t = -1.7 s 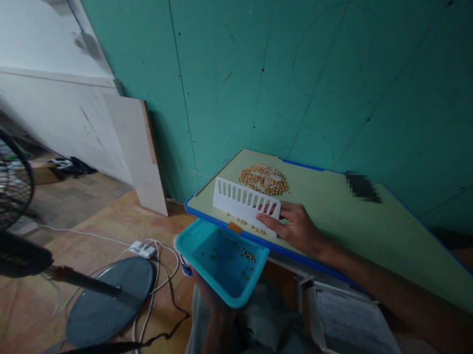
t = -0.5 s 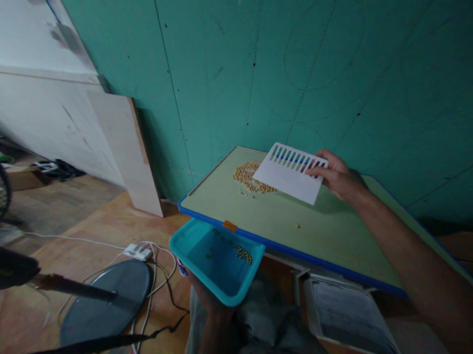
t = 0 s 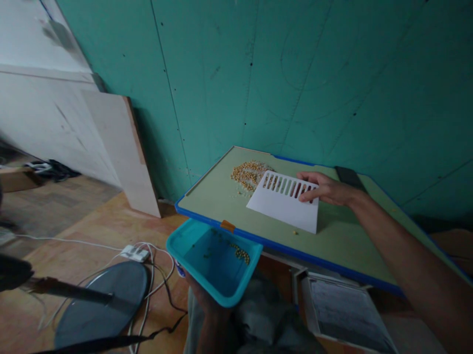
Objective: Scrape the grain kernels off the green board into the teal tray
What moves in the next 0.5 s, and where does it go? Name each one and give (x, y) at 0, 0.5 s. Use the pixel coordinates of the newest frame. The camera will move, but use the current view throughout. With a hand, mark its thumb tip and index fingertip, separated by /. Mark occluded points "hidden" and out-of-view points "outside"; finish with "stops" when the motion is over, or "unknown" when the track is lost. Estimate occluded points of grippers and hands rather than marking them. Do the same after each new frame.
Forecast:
left hand: (186, 261)/(200, 247) (189, 256)/(208, 236)

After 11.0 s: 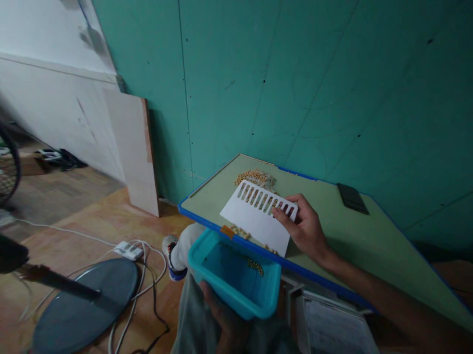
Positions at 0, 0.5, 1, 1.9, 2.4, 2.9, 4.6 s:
white slotted plastic scraper: (259, 216) (255, 220) (306, 179) (338, 186) (334, 182) (317, 179) (304, 175)
teal plastic tray: (235, 273) (234, 271) (223, 269) (224, 267) (224, 267) (225, 267) (234, 269)
left hand: (204, 277)/(216, 259) (204, 271)/(217, 254) (197, 267)/(213, 251) (198, 263)/(214, 248) (199, 264)/(215, 248) (200, 262)/(212, 252) (203, 262)/(220, 252)
right hand: (271, 209)/(282, 209) (268, 217)/(277, 214) (320, 177)/(330, 179) (348, 181)/(345, 189) (333, 189)/(332, 190) (323, 190)/(321, 188) (310, 183)/(309, 183)

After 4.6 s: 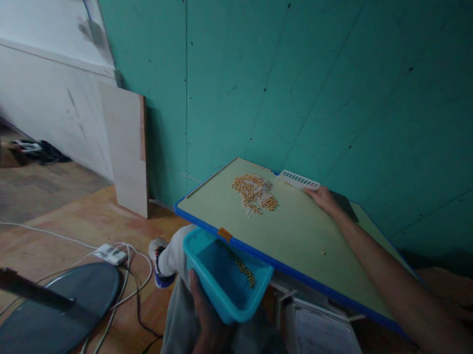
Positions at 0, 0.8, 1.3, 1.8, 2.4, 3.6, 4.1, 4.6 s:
white slotted plastic scraper: (299, 181) (307, 201) (320, 221) (327, 236) (328, 254) (315, 250) (320, 222) (315, 221)
teal plastic tray: (228, 273) (229, 271) (228, 271) (247, 283) (278, 302) (288, 310) (284, 306) (254, 283)
left hand: (196, 266)/(214, 256) (198, 267)/(210, 255) (197, 268)/(209, 257) (215, 282)/(230, 269) (243, 279)/(260, 276) (250, 281)/(275, 273) (246, 275)/(273, 272) (225, 260)/(236, 263)
right hand: (305, 189)/(303, 189) (315, 208)/(312, 209) (329, 225)/(319, 224) (336, 242)/(322, 235) (341, 261)/(324, 247) (317, 269)/(311, 265) (318, 243)/(319, 238) (316, 235)/(317, 234)

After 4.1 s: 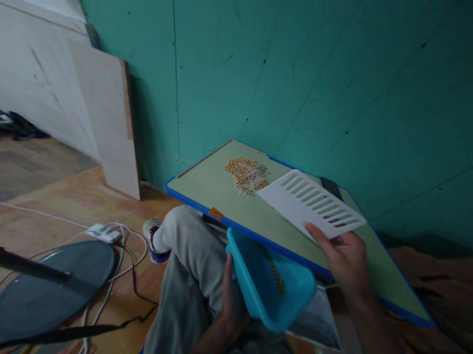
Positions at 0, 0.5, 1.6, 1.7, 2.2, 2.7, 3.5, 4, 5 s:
white slotted plastic scraper: (309, 206) (305, 205) (291, 229) (291, 229) (293, 230) (289, 232) (230, 211) (238, 187) (244, 185)
teal plastic tray: (270, 278) (244, 259) (248, 261) (248, 261) (250, 260) (251, 259) hidden hidden (250, 259)
left hand: (237, 253)/(262, 250) (216, 240)/(227, 242) (217, 239)/(240, 236) stops
right hand: (306, 224)/(306, 221) (304, 217)/(306, 217) (292, 238)/(286, 233) (292, 238)/(287, 234) (294, 244)/(290, 242) (291, 243)/(286, 244) (247, 217)/(244, 225) (253, 197)/(254, 205) (255, 194)/(258, 201)

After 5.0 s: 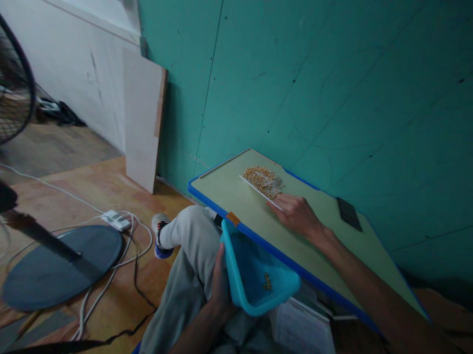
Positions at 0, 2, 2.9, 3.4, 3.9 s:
white slotted plastic scraper: (261, 193) (318, 178) (307, 179) (299, 174) (276, 179)
teal plastic tray: (258, 269) (230, 256) (238, 261) (239, 261) hidden
left hand: (229, 241)/(245, 243) (215, 238)/(225, 232) (220, 239)/(234, 237) (221, 240)/(231, 235) unknown
right hand: (271, 204)/(273, 211) (324, 183)/(316, 187) (311, 185)/(310, 191) (306, 184)/(302, 185) (285, 189)/(282, 189)

